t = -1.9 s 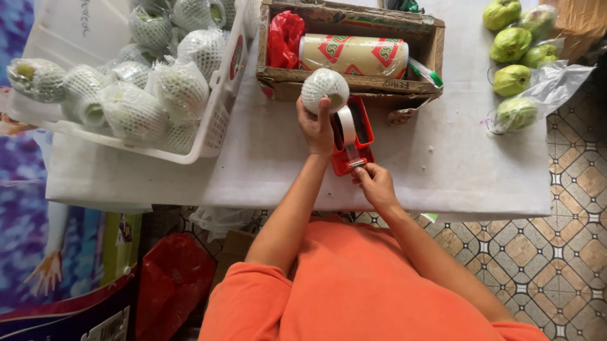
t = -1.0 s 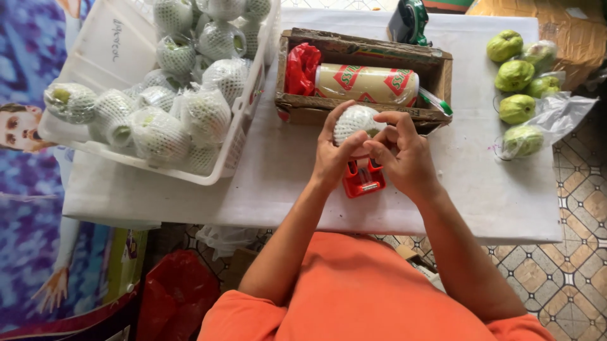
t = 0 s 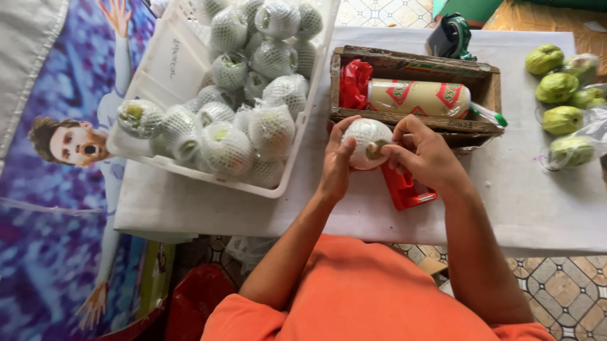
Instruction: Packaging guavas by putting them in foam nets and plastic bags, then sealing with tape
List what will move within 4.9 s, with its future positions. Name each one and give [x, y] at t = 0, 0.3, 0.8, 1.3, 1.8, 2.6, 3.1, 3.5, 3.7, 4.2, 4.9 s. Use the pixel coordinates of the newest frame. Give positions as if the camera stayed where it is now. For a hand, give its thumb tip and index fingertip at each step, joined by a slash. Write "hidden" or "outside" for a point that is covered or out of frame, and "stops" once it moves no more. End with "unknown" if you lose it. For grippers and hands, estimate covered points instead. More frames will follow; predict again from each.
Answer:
guava in white foam net and plastic: [367, 143] [346, 147] [334, 147] [320, 138] [177, 24] [199, 73] stops
guava in white foam net and plastic: [230, 71] [230, 71] [230, 71] [230, 71] [230, 71] [233, 72] [239, 49] [343, 119] [375, 147] [452, 164] [498, 174]
left hand: [353, 138]/[353, 117] [345, 142]/[341, 121] [327, 137]/[328, 120] [320, 138]/[308, 114] [207, 35]/[165, 15] [240, 89]/[229, 55] [241, 43]/[238, 37] [343, 127]/[326, 106] [362, 121]/[362, 113] [434, 125]/[440, 120] [474, 146]/[475, 128]
right hand: [386, 149]/[393, 142] [360, 149]/[373, 150] [351, 141]/[362, 149] [336, 150]/[347, 133] [337, 162]/[331, 141] [339, 168]/[331, 156] [336, 153]/[330, 130] [346, 144]/[359, 90] [381, 169]/[384, 115] [468, 194]/[437, 132] [514, 196]/[457, 147]

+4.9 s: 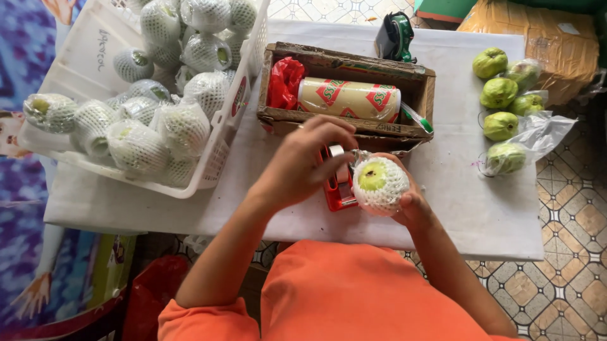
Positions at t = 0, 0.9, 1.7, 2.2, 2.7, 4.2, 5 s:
guava in white foam net and plastic: [380, 186] [386, 199] [395, 201] [385, 188] [357, 182] [347, 175] [331, 183]
left hand: [354, 157]/[354, 139] [375, 170]/[368, 169] [380, 185]/[374, 183] [355, 167]/[364, 154] [321, 145]/[322, 143] [308, 148]/[311, 144] [302, 145]/[308, 146]
right hand: [402, 208]/[367, 154] [420, 215]/[370, 172] [424, 202]/[377, 168] [411, 184]/[374, 154] [376, 180]/[350, 154] [371, 147]/[314, 151] [364, 169]/[358, 138]

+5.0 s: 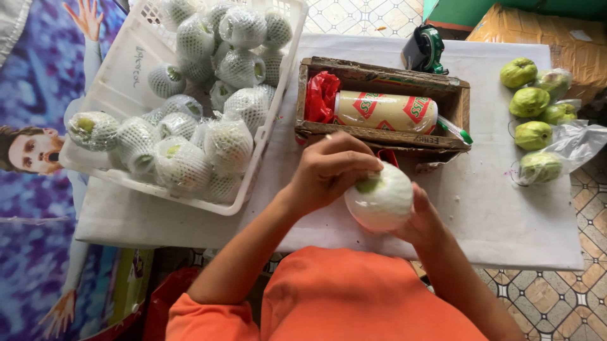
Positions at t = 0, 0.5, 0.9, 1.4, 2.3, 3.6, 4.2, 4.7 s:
guava in white foam net and plastic: [379, 197] [383, 201] [387, 205] [376, 207] [371, 169] [371, 149] [369, 148] [359, 145]
left hand: [373, 165]/[379, 165] [374, 170]/[381, 169] [377, 181]/[389, 179] [374, 188]/[388, 186] [352, 158]/[355, 158] [370, 162]/[351, 147] [375, 159]/[347, 147] [362, 152]/[346, 146]
right hand: [422, 184]/[410, 153] [396, 161]/[388, 150] [385, 177]/[381, 155] [372, 194]/[375, 157] [352, 203]/[393, 151] [376, 201]/[375, 208] [392, 219]/[387, 224] [389, 220]/[384, 224]

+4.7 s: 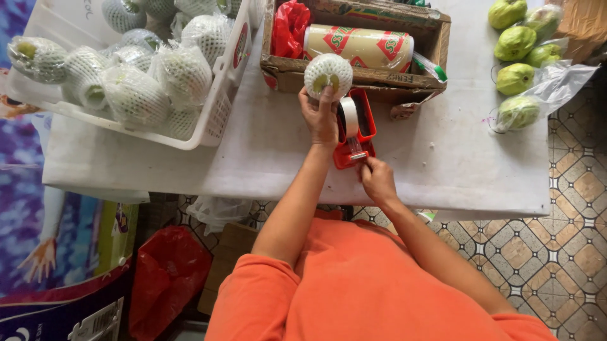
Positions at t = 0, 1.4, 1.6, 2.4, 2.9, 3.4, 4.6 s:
guava in white foam net and plastic: [328, 78] [358, 75] [358, 74] [368, 90] [370, 104] [376, 116] [356, 103]
left hand: [330, 84]/[315, 81] [357, 84]/[336, 61] [349, 81]/[332, 60] [373, 115]/[348, 71] [355, 83]/[352, 81] [361, 101]/[371, 88] [353, 82]/[345, 83]
right hand: [361, 163]/[357, 168] [365, 88]/[383, 71] [365, 86]/[390, 76] [373, 107]/[377, 65] [358, 135]/[381, 76] [361, 144]/[389, 88] [332, 124]/[364, 77]

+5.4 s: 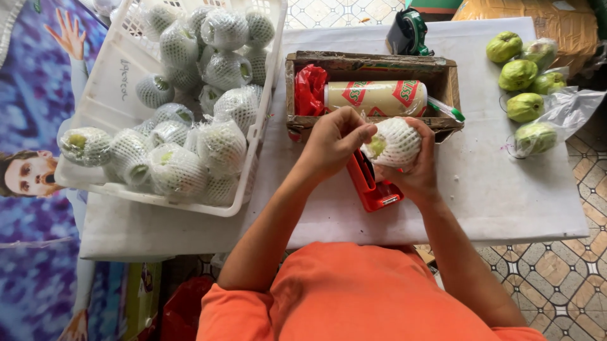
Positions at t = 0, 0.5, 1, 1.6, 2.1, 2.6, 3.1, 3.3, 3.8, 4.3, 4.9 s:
guava in white foam net and plastic: [392, 144] [381, 140] [386, 137] [384, 141] [376, 149] [384, 139] [379, 142] [379, 140] [384, 154] [363, 138] [365, 141]
left hand: [371, 126]/[367, 135] [361, 116]/[361, 114] [364, 145]/[371, 133] [355, 125]/[352, 122] [357, 137]/[357, 141] [352, 110]/[357, 104] [354, 123]/[362, 127] [354, 118]/[360, 114] [362, 121]/[372, 117] [346, 113]/[351, 108] [345, 129]/[355, 125]
right hand: [373, 166]/[409, 124] [368, 165]/[398, 118] [369, 161]/[398, 117] [373, 163]/[397, 121] [362, 173]/[382, 128] [376, 159]/[400, 119] [377, 157]/[392, 120] [369, 156]/[395, 117] [421, 136]/[365, 134] [357, 180]/[374, 148] [412, 159]/[407, 146]

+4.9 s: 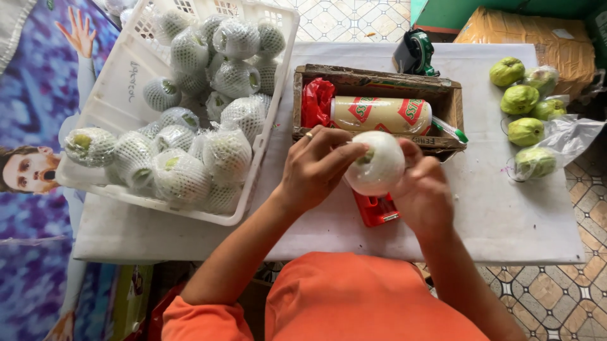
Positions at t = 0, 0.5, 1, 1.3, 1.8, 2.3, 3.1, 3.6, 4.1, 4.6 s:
guava in white foam net and plastic: [375, 163] [380, 184] [384, 188] [387, 206] [371, 167] [377, 164] [374, 143] [381, 146] [375, 142] [375, 142]
left hand: [356, 151]/[367, 148] [365, 159]/[374, 156] [373, 171]/[380, 170] [378, 186]/[390, 178] [352, 157]/[356, 153] [361, 167]/[349, 149] [378, 160]/[356, 139] [387, 163]/[359, 138] [377, 155]/[357, 137] [377, 154]/[353, 128]
right hand: [421, 184]/[415, 170] [411, 151]/[372, 151] [401, 166]/[364, 154] [387, 186]/[352, 162] [374, 198]/[390, 149] [378, 198]/[406, 146] [377, 203]/[377, 211] [393, 221]/[391, 225] [390, 221]/[386, 228] [410, 213]/[400, 202]

